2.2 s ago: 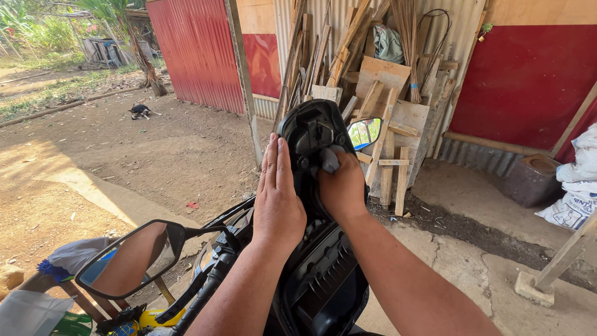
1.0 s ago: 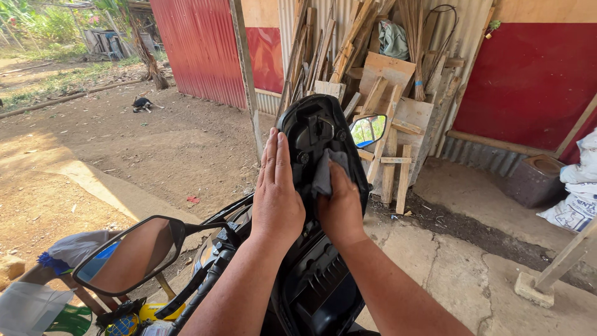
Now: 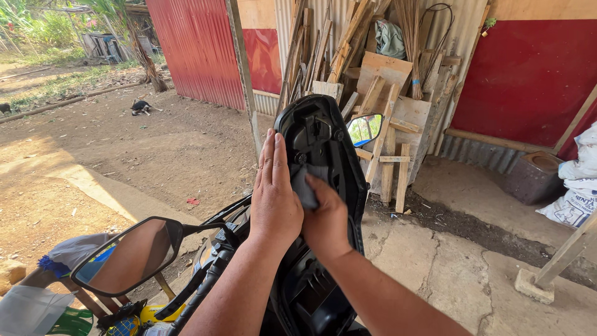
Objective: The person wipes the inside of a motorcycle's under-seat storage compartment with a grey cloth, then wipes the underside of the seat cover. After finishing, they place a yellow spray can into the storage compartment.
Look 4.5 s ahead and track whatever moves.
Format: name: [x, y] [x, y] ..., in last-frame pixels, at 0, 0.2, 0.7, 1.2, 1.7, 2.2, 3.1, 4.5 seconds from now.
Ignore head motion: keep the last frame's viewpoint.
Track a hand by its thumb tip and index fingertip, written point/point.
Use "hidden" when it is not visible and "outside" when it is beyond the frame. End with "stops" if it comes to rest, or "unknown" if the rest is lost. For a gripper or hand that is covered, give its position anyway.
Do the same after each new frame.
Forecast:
grey cloth: [308, 183] [310, 170] [309, 181] [314, 192] [310, 175] [318, 171] [319, 157] [309, 179]
left hand: [282, 185]/[274, 136] [283, 186]/[274, 136] [282, 190]/[273, 141] [282, 193]/[273, 146] [281, 195]/[272, 147] [283, 198]/[275, 146] [284, 200]/[278, 147] [293, 191]/[275, 146]
right hand: [300, 200]/[307, 175] [308, 180]/[309, 157] [309, 193]/[308, 170] [303, 217]/[310, 189] [308, 188]/[310, 166] [315, 184]/[316, 166] [320, 163]/[319, 147] [288, 203]/[291, 188]

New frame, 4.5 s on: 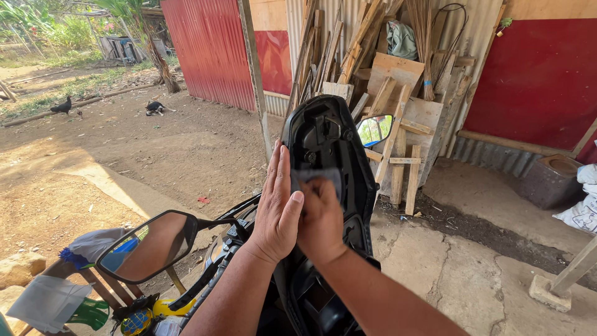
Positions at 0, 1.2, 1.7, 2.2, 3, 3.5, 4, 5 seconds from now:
grey cloth: [315, 180] [321, 188] [330, 184] [333, 190] [350, 176] [349, 177] [363, 186] [334, 204]
left hand: [299, 191]/[282, 147] [287, 201]/[284, 148] stops
right hand: [295, 203]/[297, 188] [329, 205]/[320, 180] [328, 204]/[320, 176] [340, 203]/[327, 184] [346, 193]/[341, 166] [351, 186]/[344, 168] [359, 201]/[361, 185] [332, 217]/[338, 195]

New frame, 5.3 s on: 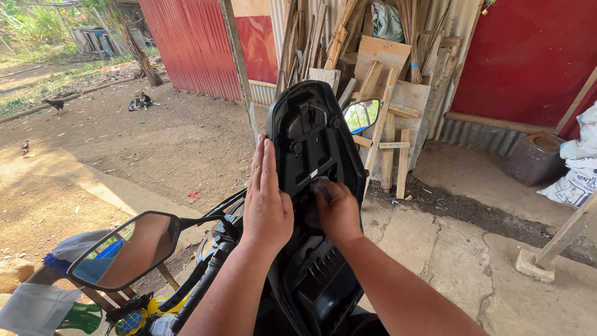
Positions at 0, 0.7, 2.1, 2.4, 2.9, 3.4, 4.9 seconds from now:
grey cloth: [319, 191] [330, 178] [309, 193] [299, 202] [303, 212] [330, 197] [337, 207]
right hand: [317, 190]/[321, 179] [329, 181]/[331, 174] [316, 207]/[310, 187] [299, 220]/[295, 198] [303, 231]/[296, 205] [339, 203]/[338, 187] [346, 216]/[346, 208]

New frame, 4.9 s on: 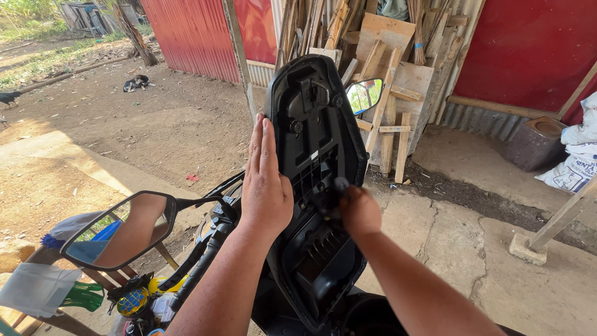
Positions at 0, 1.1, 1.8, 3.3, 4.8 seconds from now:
grey cloth: [338, 190] [327, 204] [286, 207] [316, 265] [346, 242]
left hand: [273, 177]/[264, 121] [278, 251]/[263, 214] [287, 258]/[265, 215] [276, 255]/[263, 217] [273, 255]/[261, 215]
right hand: [346, 199]/[346, 191] [336, 216]/[333, 195] [285, 217]/[284, 195] [309, 273]/[302, 271] [348, 244]/[346, 228]

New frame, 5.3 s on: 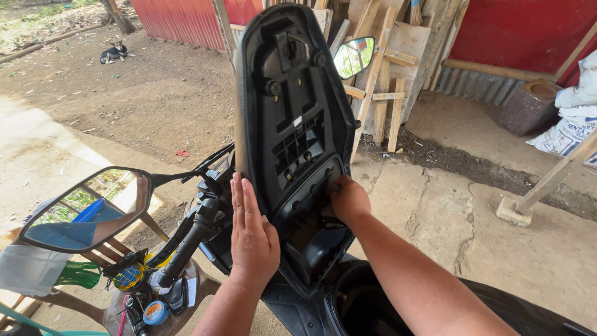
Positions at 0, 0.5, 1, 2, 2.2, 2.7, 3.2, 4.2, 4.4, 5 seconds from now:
grey cloth: [332, 191] [320, 160] [346, 157] [339, 160] [337, 187] [310, 220] [337, 192] [333, 189] [332, 198] [317, 213]
right hand: [335, 191]/[338, 184] [322, 164]/[322, 153] [346, 155]/[353, 154] [342, 178]/[343, 156] [327, 206]/[329, 188] [313, 228]/[302, 222] [340, 202]/[338, 185] [332, 202]/[335, 183] [325, 215]/[323, 196] [322, 223]/[313, 217]

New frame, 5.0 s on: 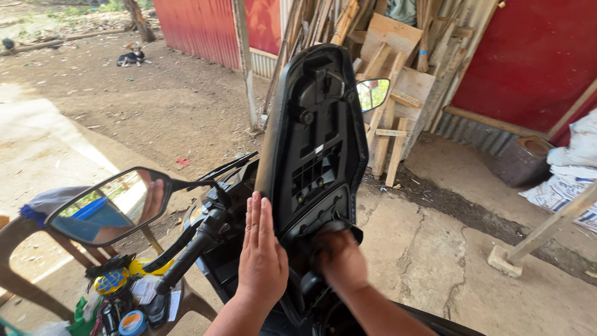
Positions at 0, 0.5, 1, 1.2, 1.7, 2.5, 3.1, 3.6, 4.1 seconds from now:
grey cloth: [322, 238] [316, 244] [317, 244] [342, 222] [302, 253] [326, 217] [332, 203] [321, 213] [323, 212]
right hand: [326, 249]/[317, 242] [308, 267]/[304, 247] [319, 250]/[314, 244] [346, 225]/[344, 212] [287, 281]/[290, 263] [329, 227]/[332, 210] [335, 208]/[334, 194] [322, 218]/[324, 205] [327, 214]/[323, 202]

